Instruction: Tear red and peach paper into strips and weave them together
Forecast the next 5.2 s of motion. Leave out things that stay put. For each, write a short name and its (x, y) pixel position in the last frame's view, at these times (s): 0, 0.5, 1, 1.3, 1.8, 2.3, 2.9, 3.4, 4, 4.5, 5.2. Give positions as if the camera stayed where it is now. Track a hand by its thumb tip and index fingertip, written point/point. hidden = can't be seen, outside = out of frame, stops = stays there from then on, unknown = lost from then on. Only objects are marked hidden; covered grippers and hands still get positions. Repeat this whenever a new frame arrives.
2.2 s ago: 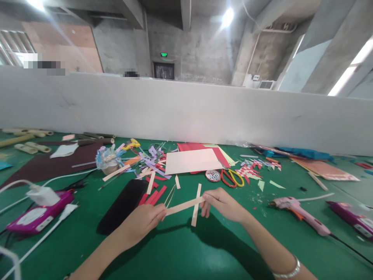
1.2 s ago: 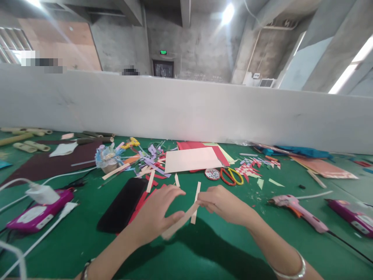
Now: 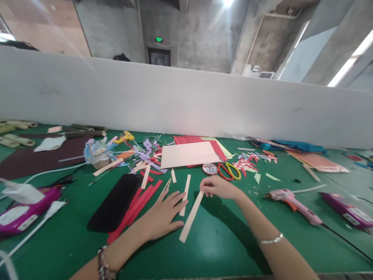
folded peach paper strip: (192, 216) (180, 207) (178, 204) (178, 204) (178, 204) (178, 204) (175, 187) (206, 176) (216, 176) (214, 178) (208, 189)
folded peach paper strip: (185, 194) (188, 177) stops
folded red paper strip: (133, 212) (148, 192) (139, 207) (193, 171) (211, 207) (203, 210) (200, 211) (197, 199) (189, 182) stops
left hand: (183, 223)/(190, 204) (153, 193)/(153, 190) (160, 178)/(159, 169) (185, 179)/(185, 159) (192, 202)/(198, 183) (188, 219)/(189, 221) (184, 217)/(183, 220) (181, 208)/(180, 212) (175, 187)/(174, 194) (175, 186)/(172, 192) (176, 189)/(174, 195)
right hand: (201, 189)/(203, 194) (190, 186)/(189, 190) (187, 179)/(187, 169) (183, 186)/(181, 165) (195, 207)/(197, 225) (191, 203)/(187, 206) (183, 190)/(184, 191) (204, 174)/(203, 179) (216, 170)/(217, 175) (213, 174)/(215, 182) (207, 188)/(213, 196)

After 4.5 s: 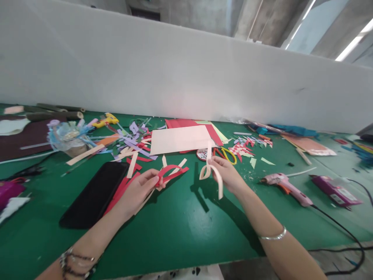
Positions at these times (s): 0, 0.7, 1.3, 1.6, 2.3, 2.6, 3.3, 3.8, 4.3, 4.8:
folded peach paper strip: (210, 168) (202, 181) (205, 168) (212, 164) (224, 157) (191, 179) (187, 189) (170, 191) (175, 187) (173, 182)
folded red paper strip: (172, 173) (174, 175) (177, 178) (177, 176) (173, 178) (169, 174) (172, 172) (175, 170) (175, 170) (178, 193)
left hand: (162, 176)/(160, 182) (164, 180)/(162, 186) (164, 182)/(164, 190) (163, 181)/(163, 187) (157, 179)/(158, 185) (155, 178)/(158, 184) (161, 175)/(162, 177) (167, 181)/(168, 186) (169, 184)/(166, 173) (175, 194)/(174, 172)
right hand: (207, 161)/(209, 169) (200, 176)/(207, 184) (208, 161)/(204, 164) (224, 158)/(216, 160) (233, 160)/(225, 162) (196, 184)/(191, 188) (195, 192)/(188, 199) (189, 199)/(185, 209) (185, 200)/(182, 209) (181, 196)/(180, 198)

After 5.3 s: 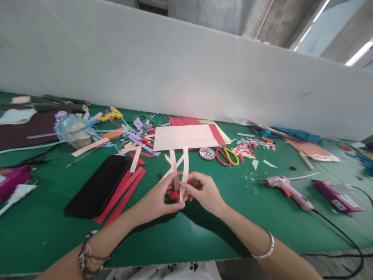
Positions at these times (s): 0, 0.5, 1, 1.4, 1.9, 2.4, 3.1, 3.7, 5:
folded peach paper strip: (184, 177) (181, 176) (178, 172) (176, 174) (176, 175) (177, 176) (175, 174) (182, 178) (159, 161)
folded peach paper strip: (178, 163) (178, 163) (178, 163) (178, 163) (178, 163) (178, 163) (178, 163) (166, 175) (210, 150)
folded red paper strip: (175, 195) (180, 194) (184, 194) (181, 194) (184, 197) (190, 195) (194, 199) (195, 210) (178, 168)
left hand: (182, 206)/(183, 175) (180, 197)/(184, 175) (177, 187)/(175, 189) (178, 186)/(175, 187) (177, 188)/(177, 178) (180, 193)/(180, 191) (176, 192)/(180, 184) (177, 199)/(184, 178) (161, 172)/(161, 156)
right hand: (180, 185)/(183, 186) (180, 200)/(177, 187) (183, 198)/(182, 192) (181, 194)/(184, 201) (188, 196)/(194, 204) (192, 198)/(195, 203) (186, 178)/(181, 175) (171, 168)/(173, 164) (204, 152)/(204, 158)

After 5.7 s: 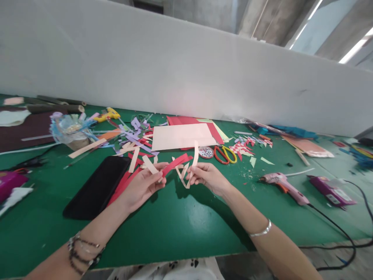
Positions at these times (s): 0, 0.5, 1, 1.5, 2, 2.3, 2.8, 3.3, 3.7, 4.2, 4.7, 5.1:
folded peach paper strip: (152, 167) (153, 164) (153, 166) (149, 164) (151, 165) (150, 164) (156, 165) (153, 161) (151, 159) (154, 161) (158, 161) (154, 157)
folded peach paper strip: (193, 165) (194, 161) (194, 163) (203, 160) (198, 164) (195, 165) (184, 170) (196, 164) (198, 163) (193, 170) (187, 169) (199, 162)
folded red paper strip: (175, 163) (179, 167) (178, 170) (183, 164) (181, 170) (179, 174) (193, 177) (185, 164) (185, 164) (187, 165) (191, 176) (183, 161)
left hand: (164, 173)/(166, 165) (169, 176)/(172, 169) (168, 176)/(172, 172) (167, 178)/(168, 175) (167, 180)/(169, 178) (168, 183)/(169, 179) (172, 181)/(174, 177) (166, 169)/(167, 166) (165, 171)/(168, 170) (168, 174)/(171, 172) (167, 174)/(162, 158) (163, 168)/(158, 156)
right hand: (190, 167)/(187, 172) (193, 163)/(191, 168) (193, 163)/(192, 171) (205, 154)/(202, 162) (198, 159)/(200, 169) (194, 162)/(195, 172) (187, 172)/(188, 175) (197, 161)/(198, 169) (198, 162)/(200, 170) (192, 169)/(191, 175) (190, 173)/(190, 177) (199, 160)/(200, 170)

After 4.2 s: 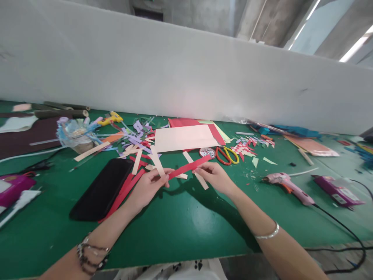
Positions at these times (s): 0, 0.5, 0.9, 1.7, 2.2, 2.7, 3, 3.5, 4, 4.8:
folded peach paper strip: (157, 163) (161, 162) (157, 159) (163, 163) (168, 165) (174, 166) (178, 171) (178, 169) (179, 168) (182, 173)
folded peach paper strip: (196, 170) (191, 170) (201, 163) (194, 167) (198, 167) (197, 167) (196, 168) (195, 168) (192, 173) (181, 179)
folded red paper strip: (189, 166) (194, 176) (186, 162) (186, 172) (182, 177) (199, 192) (194, 199) (195, 204) (193, 204) (187, 218)
left hand: (171, 175)/(174, 173) (171, 175)/(164, 159) (166, 169)/(161, 158) (172, 174)/(164, 159) (173, 175)/(168, 160) (173, 179)/(171, 161) (175, 181)/(176, 166) (177, 186)/(180, 183) (175, 186)/(180, 181) (180, 188)/(181, 176)
right hand: (194, 170)/(194, 176) (193, 173)/(192, 178) (201, 161)/(203, 170) (191, 173)/(192, 178) (191, 173)/(192, 174) (191, 174)/(192, 176) (188, 174)/(190, 177) (186, 175)/(188, 178) (197, 167)/(200, 162) (180, 187)/(186, 196)

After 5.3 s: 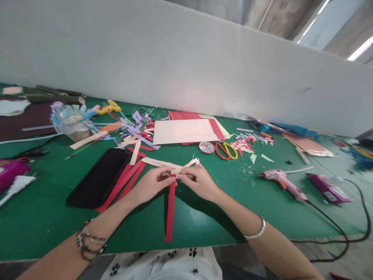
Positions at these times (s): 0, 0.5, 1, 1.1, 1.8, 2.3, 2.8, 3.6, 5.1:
folded peach paper strip: (185, 166) (185, 167) (185, 169) (185, 169) (184, 153) (193, 171) (192, 191) (196, 200) (193, 201)
folded peach paper strip: (178, 172) (178, 172) (179, 177) (179, 177) (186, 169) (182, 169) (184, 171) (186, 181) (192, 195)
folded red paper strip: (171, 209) (168, 210) (175, 215) (175, 215) (184, 195) (173, 178) (176, 165) (175, 166) (174, 167)
left hand: (178, 179)/(180, 175) (177, 176)/(177, 181) (176, 177)/(172, 186) (176, 177)/(172, 187) (172, 171)/(175, 170) (167, 168)/(173, 163) (174, 173)/(176, 159) (179, 176)/(178, 174) (176, 171)/(174, 174)
right hand: (178, 176)/(185, 186) (179, 177)/(187, 186) (178, 182)/(188, 188) (179, 182)/(189, 188) (188, 170)/(186, 171) (194, 166)/(189, 161) (188, 167)/(182, 169) (178, 176)/(183, 187) (181, 183)/(184, 197)

